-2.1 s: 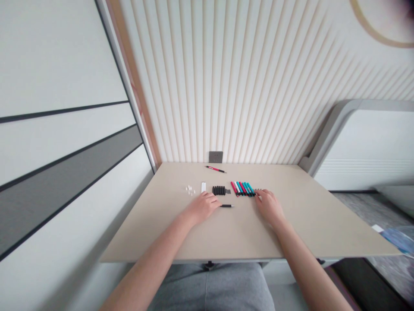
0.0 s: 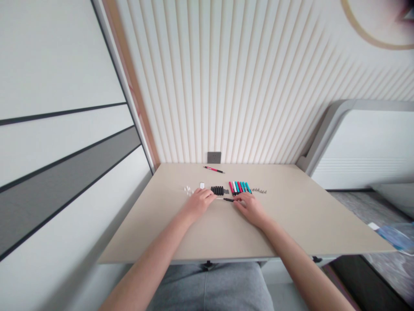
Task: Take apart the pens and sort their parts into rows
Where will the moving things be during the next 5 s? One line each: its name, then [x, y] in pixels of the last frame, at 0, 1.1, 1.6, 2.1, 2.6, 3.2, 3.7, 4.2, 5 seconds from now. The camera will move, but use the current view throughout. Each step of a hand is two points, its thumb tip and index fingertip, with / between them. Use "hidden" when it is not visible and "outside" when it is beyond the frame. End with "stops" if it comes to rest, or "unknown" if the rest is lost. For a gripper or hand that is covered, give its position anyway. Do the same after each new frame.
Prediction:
white ink refill: [219, 198] [221, 197] [208, 186] [207, 189] [209, 188] [209, 189] [208, 189] [204, 186] [205, 186]
left hand: [212, 199]/[217, 199] [213, 200]/[218, 198] [203, 192]/[207, 190] [205, 195]/[210, 196] [212, 200]/[212, 199] [210, 199]/[209, 197] [210, 200]/[209, 200] stops
right hand: [236, 202]/[233, 202] [235, 200]/[233, 202] [237, 189]/[236, 192] [233, 189]/[228, 190] [233, 192]/[231, 192] stops

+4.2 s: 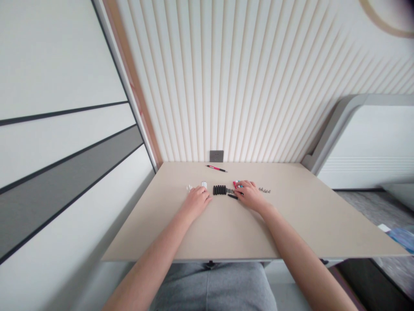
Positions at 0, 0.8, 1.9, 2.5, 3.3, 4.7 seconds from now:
black pen grip: [233, 196] [233, 196] [219, 195] [219, 196] [219, 194] [209, 187]
left hand: [211, 199]/[209, 199] [211, 198]/[209, 199] [215, 198]/[216, 195] [215, 198]/[213, 200] [215, 197]/[215, 197] [207, 190]/[208, 189]
right hand: [236, 192]/[235, 195] [235, 192]/[233, 194] [226, 198]/[223, 199] [225, 197]/[224, 197] [225, 197]/[223, 196] [230, 191]/[226, 191]

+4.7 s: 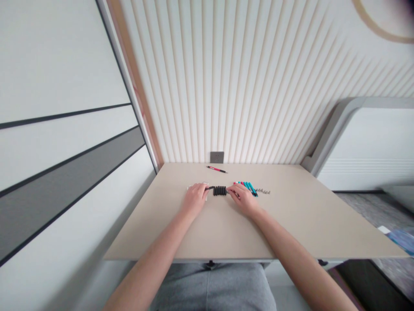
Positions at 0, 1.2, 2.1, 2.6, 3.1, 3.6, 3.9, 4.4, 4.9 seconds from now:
left hand: [208, 191]/[208, 190] [205, 188]/[208, 187] [209, 187]/[212, 187] [210, 190]/[214, 186] [212, 196]/[214, 193] stops
right hand: [230, 192]/[226, 192] [231, 193]/[225, 193] [230, 193]/[225, 193] [230, 193]/[226, 193] [248, 181]/[244, 180] [279, 189]/[276, 187] [275, 193]/[271, 192] [272, 193]/[267, 189] [275, 190]/[269, 184]

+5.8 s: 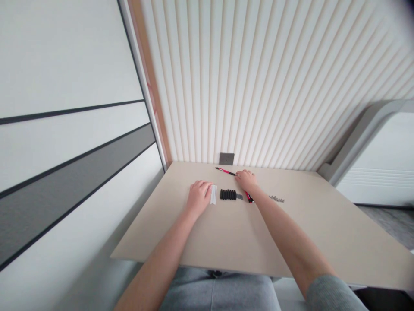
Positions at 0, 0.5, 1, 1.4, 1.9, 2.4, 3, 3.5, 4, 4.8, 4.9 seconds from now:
red pen barrel: [224, 170] [224, 174] [229, 191] [232, 198] [234, 202] [233, 201] [232, 200] [235, 202] [234, 200] stops
black pen grip with refill: [232, 174] [236, 176] [243, 190] [245, 201] [245, 203] [244, 201] [243, 203] [246, 201] [244, 203] [246, 198] [245, 199]
left hand: [211, 187]/[214, 186] [208, 186]/[208, 179] [216, 192]/[218, 187] [219, 195]/[221, 193] [221, 201]/[224, 200] [218, 200]/[221, 199] [218, 198]/[220, 197] [220, 201]/[221, 202] [219, 198]/[221, 196] stops
right hand: [237, 176]/[238, 176] [243, 176]/[241, 179] [251, 191]/[248, 192] [250, 201]/[245, 201] [249, 201]/[246, 206] [247, 202]/[246, 205] [246, 201]/[250, 212] [250, 202]/[245, 204] [247, 200]/[245, 212] [250, 196]/[247, 208] [250, 197]/[248, 210]

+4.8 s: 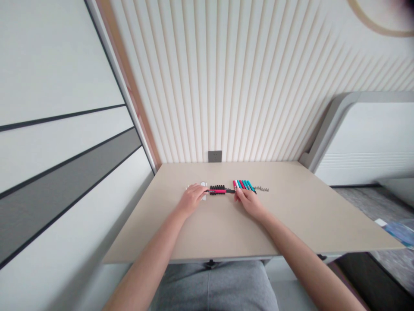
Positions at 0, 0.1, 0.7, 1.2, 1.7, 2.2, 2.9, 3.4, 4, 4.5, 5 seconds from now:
right hand: [237, 190]/[235, 201] [236, 190]/[236, 202] [237, 191]/[236, 200] [236, 192]/[234, 195] [240, 187]/[237, 186] [267, 180]/[266, 179] [274, 191]/[268, 182] [272, 192]/[266, 181] [242, 190]/[237, 189] [230, 190]/[229, 196] [230, 192]/[227, 194]

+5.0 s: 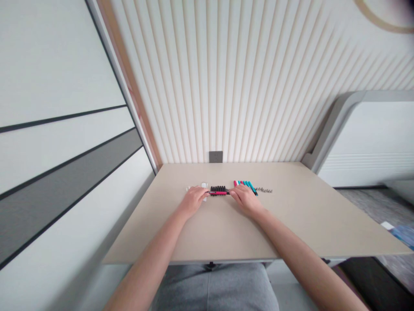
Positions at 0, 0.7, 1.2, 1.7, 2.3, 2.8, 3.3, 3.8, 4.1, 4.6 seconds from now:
red pen barrel: [218, 194] [218, 193] [218, 193] [218, 194] [211, 183] [215, 187] [219, 198] [217, 199] [213, 189] [205, 179]
black pen grip with refill: [229, 194] [231, 193] [231, 193] [232, 194] [239, 191] [228, 203] stops
left hand: [208, 193]/[210, 194] [208, 194]/[210, 194] [209, 194]/[210, 195] [208, 194]/[210, 195] [201, 187]/[204, 187] [204, 189]/[207, 189] [211, 198]/[212, 198] [211, 197]/[211, 197] [206, 191]/[207, 189] [199, 186]/[201, 181]
right hand: [231, 194]/[228, 195] [229, 197]/[226, 191] [229, 195]/[226, 195] [230, 195]/[227, 195] [236, 191]/[232, 191] [229, 204]/[224, 204] [227, 201]/[224, 199] [226, 203]/[222, 204] [232, 193]/[228, 193] [237, 188]/[235, 189]

